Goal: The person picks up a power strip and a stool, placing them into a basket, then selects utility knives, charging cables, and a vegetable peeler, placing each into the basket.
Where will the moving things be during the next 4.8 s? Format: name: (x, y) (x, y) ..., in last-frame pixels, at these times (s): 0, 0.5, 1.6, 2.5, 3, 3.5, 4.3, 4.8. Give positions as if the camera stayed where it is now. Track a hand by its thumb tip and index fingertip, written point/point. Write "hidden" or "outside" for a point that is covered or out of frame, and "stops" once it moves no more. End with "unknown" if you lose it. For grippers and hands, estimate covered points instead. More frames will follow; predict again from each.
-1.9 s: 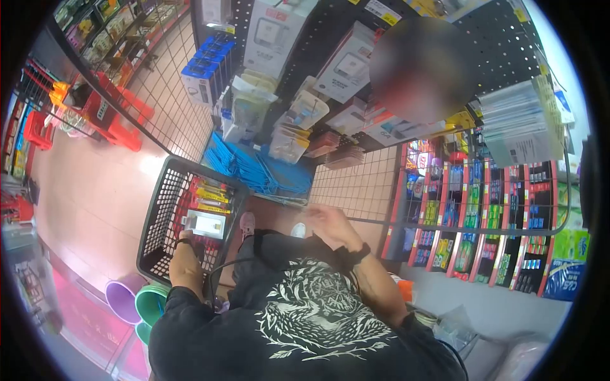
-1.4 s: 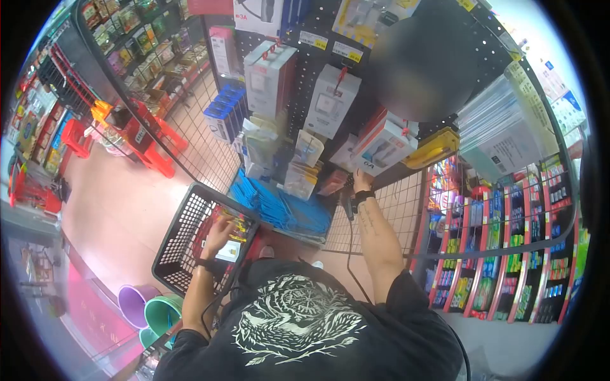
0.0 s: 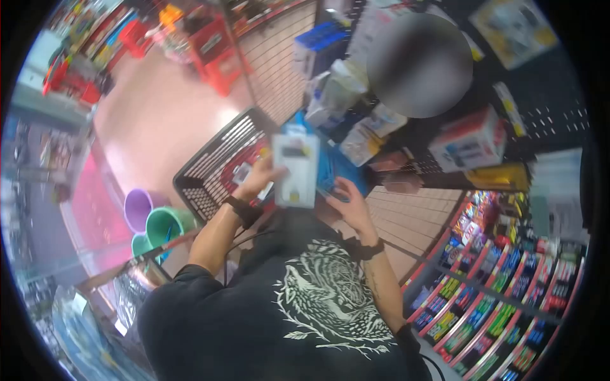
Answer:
white flat retail box: (295, 170) (249, 176) hidden (251, 174) stops
blue peeler on a card: (385, 121) (385, 121) (394, 129) (223, 187) (226, 194) (229, 178) stops
left hand: (277, 168)/(279, 157) (243, 179)/(246, 181) (391, 122)/(393, 113) (217, 178)/(211, 175) (217, 192)/(211, 197) (225, 179)/(218, 180) (220, 185)/(215, 186) (358, 125)/(364, 118)
right hand: (331, 199)/(338, 183) (336, 211)/(338, 204) (363, 221)/(366, 212) (333, 209)/(334, 201) (326, 209)/(329, 201) (321, 213)/(324, 204) (314, 207)/(318, 199) (323, 208)/(326, 198)

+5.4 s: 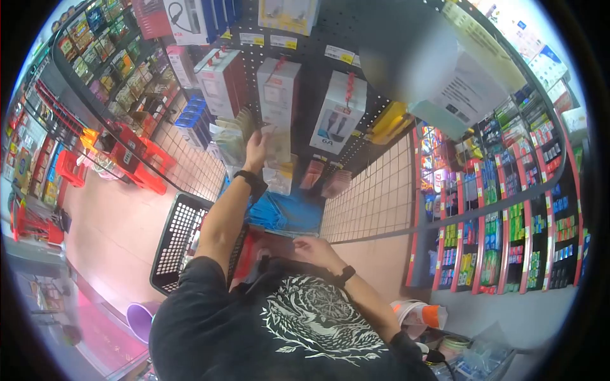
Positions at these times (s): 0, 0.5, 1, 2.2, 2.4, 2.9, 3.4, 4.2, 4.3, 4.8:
peeler on a cream card: (275, 145) (252, 174) (192, 264) hidden hidden hidden hidden hidden hidden hidden
green peeler pack with white header: (229, 146) (229, 146) (229, 146) (231, 174) (219, 192) (183, 269) (181, 265) (181, 265) (181, 265) hidden
peeler on a cream card: hidden hidden hidden (239, 130) (239, 130) (239, 130) (239, 130) (238, 139) (239, 137) (202, 176)
left hand: (268, 134)/(271, 131) (236, 154)/(241, 149) (173, 263)/(172, 263) (212, 148)/(214, 144) (194, 161)/(199, 157) (175, 272)/(168, 271) (188, 245)/(183, 242) (227, 138)/(215, 130) (228, 139)/(216, 131) (188, 172)/(189, 165)
right hand: (297, 250)/(296, 241) (275, 255)/(273, 247) (260, 251)/(258, 246) (265, 221)/(265, 214) (247, 217)/(252, 202) (219, 246)/(218, 238) (236, 243)/(236, 235) (265, 238)/(264, 231) stops

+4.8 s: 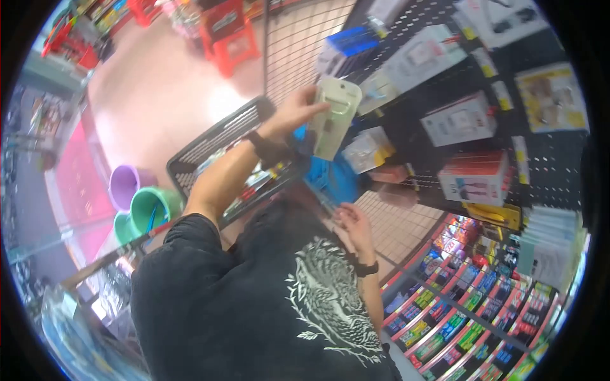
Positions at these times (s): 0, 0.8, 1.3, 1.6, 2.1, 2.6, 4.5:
peeler on a cream card: (333, 116) (226, 177) hidden hidden hidden hidden hidden
blue peeler on a card: (375, 93) (375, 93) (378, 92) (377, 97) (356, 118) (278, 151) (218, 166)
left hand: (328, 104)/(328, 96) (220, 143)/(214, 134) (382, 101)/(377, 70) (377, 97)/(371, 80) (361, 101)/(360, 93) (269, 129)/(274, 125) (253, 146)/(250, 136)
right hand: (340, 215)/(340, 206) (323, 210)/(325, 200) (331, 222)/(335, 212) (342, 230)/(345, 220) (352, 195)/(362, 181) (295, 172)/(293, 164) (310, 180)/(306, 176)

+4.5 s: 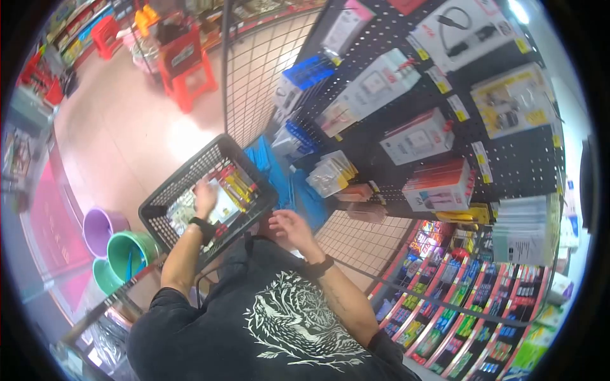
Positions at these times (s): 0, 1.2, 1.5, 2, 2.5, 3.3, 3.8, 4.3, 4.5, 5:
peeler on a cream card: (335, 118) (317, 138) (268, 132) (183, 227) hidden hidden hidden hidden hidden hidden
blue peeler on a card: hidden hidden (336, 117) (336, 117) (336, 117) (337, 129) (302, 149) (185, 222) (192, 220) hidden
left hand: (220, 187)/(215, 177) (324, 155)/(301, 122) (274, 157)/(250, 124) (186, 216)/(166, 217) (296, 132)/(292, 113) (337, 127)/(330, 113) (292, 139)/(293, 130) (177, 217)/(170, 214) (177, 211)/(164, 207) (347, 131)/(327, 102)
right hand: (279, 216)/(275, 212) (311, 230)/(307, 225) (290, 223)/(287, 219) (283, 224)/(280, 220) (295, 230)/(292, 225) (319, 239)/(315, 234) (304, 231)/(301, 225) (293, 231)/(289, 225) (288, 232)/(285, 226) (310, 235)/(308, 228)

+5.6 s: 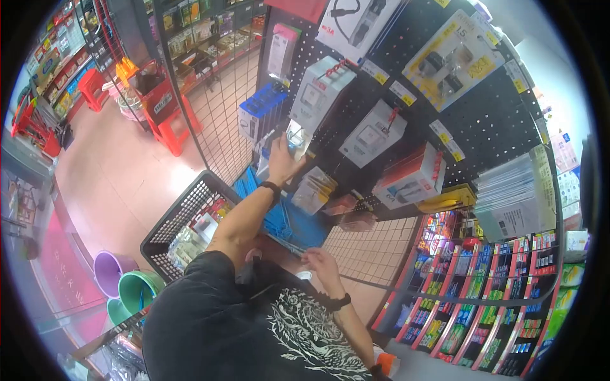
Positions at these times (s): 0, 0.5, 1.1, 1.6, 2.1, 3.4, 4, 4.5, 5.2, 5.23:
blue peeler on a card: (295, 140) (223, 167) (181, 249) hidden hidden hidden hidden hidden hidden hidden
blue and white cable box: (249, 124) hidden hidden (245, 119) (250, 117) (228, 206) stops
blue and white cable box: hidden hidden hidden hidden hidden (257, 116) (253, 115) (211, 205) (217, 205) (217, 205)
left hand: (303, 157)/(284, 133) (227, 188)/(207, 164) (191, 244)/(180, 243) (263, 121)/(235, 101) (265, 118)/(240, 95) (218, 174)/(212, 170) (259, 120)/(234, 99) (214, 191)/(195, 191) (228, 250)/(226, 251) (226, 252)/(224, 253)
right hand: (310, 255)/(307, 251) (281, 246)/(279, 242) (265, 248)/(264, 244) (286, 248)/(284, 243) (298, 251)/(297, 247) (289, 256)/(288, 251) (302, 260)/(300, 255) (287, 252)/(284, 247) (267, 149)/(280, 137) (266, 142)/(282, 130)

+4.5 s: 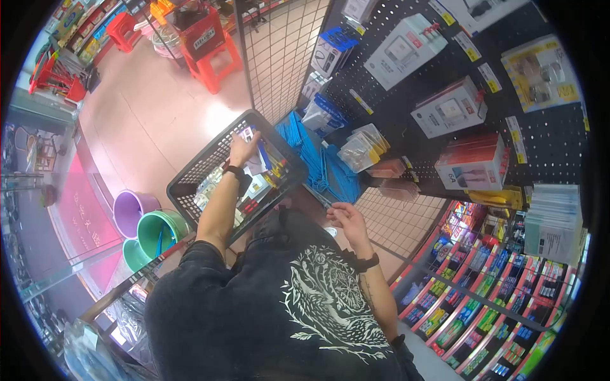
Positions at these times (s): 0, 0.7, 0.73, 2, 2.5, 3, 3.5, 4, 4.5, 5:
blue and white cable box: (326, 57) (326, 57) (326, 57) (304, 87) (264, 170) (275, 170) (275, 170) (275, 170) hidden hidden
blue and white cable box: hidden hidden hidden (337, 48) (337, 48) (337, 48) (335, 49) (293, 80) (267, 170) (268, 174)
left hand: (260, 134)/(237, 131) (266, 199)/(262, 199) (264, 200)/(260, 200) (254, 168)/(251, 160) (263, 161)/(259, 160) (289, 136)/(277, 124) (346, 54)/(320, 30) (303, 79)/(276, 58) (271, 159)/(244, 152) (268, 181)/(250, 163)
right hand: (335, 211)/(333, 206) (333, 96)/(347, 85) (331, 88)/(348, 78) (307, 73)/(317, 67) (291, 172)/(297, 165) (325, 193)/(326, 187) (348, 207)/(350, 199) (336, 206)/(336, 197) (336, 217)/(337, 208) (335, 219)/(338, 211)

